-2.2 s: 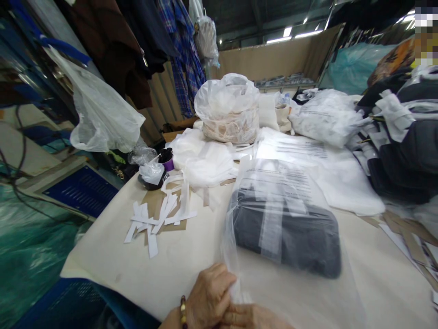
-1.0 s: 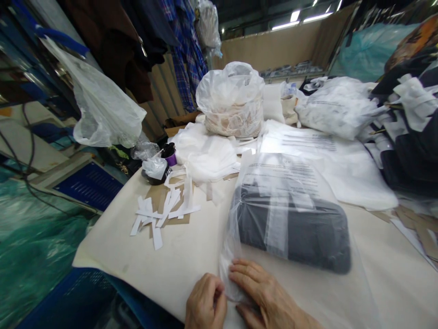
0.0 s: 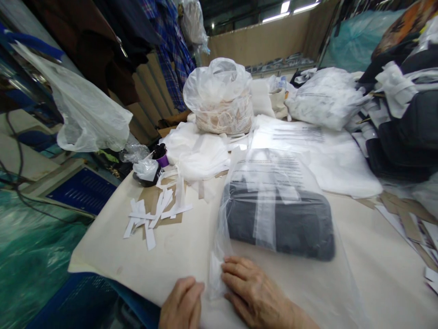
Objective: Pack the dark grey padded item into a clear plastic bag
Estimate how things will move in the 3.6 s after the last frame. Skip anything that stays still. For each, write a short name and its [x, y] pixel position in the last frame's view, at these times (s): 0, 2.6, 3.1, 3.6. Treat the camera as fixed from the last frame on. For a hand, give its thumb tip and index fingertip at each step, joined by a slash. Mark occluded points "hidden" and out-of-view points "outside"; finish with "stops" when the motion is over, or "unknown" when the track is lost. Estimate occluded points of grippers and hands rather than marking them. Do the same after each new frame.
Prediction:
left hand: [195, 295]/[206, 288] [225, 223]/[220, 233] [223, 214]/[222, 209] [253, 225]/[259, 220]
right hand: [230, 297]/[219, 280] [334, 245]/[332, 264] [333, 248]/[332, 266] [337, 240]/[342, 266]

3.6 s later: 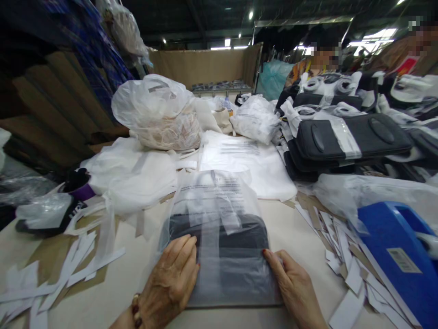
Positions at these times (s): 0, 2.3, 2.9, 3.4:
clear plastic bag containing dark grey padded item: [218, 245] [214, 244] [211, 240] [209, 241]
left hand: [191, 261]/[199, 252] [202, 248]/[206, 237] stops

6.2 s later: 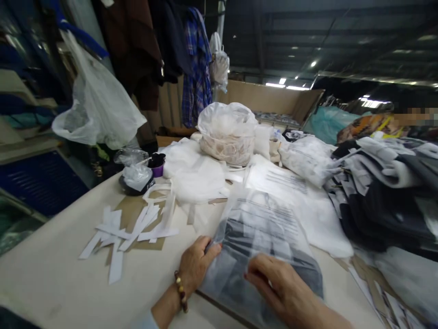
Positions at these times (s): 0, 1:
clear plastic bag containing dark grey padded item: [264, 256] [261, 244]
left hand: [216, 243]/[213, 251] [228, 227]/[223, 235]
right hand: [256, 287]/[261, 300] [311, 257]/[311, 245]

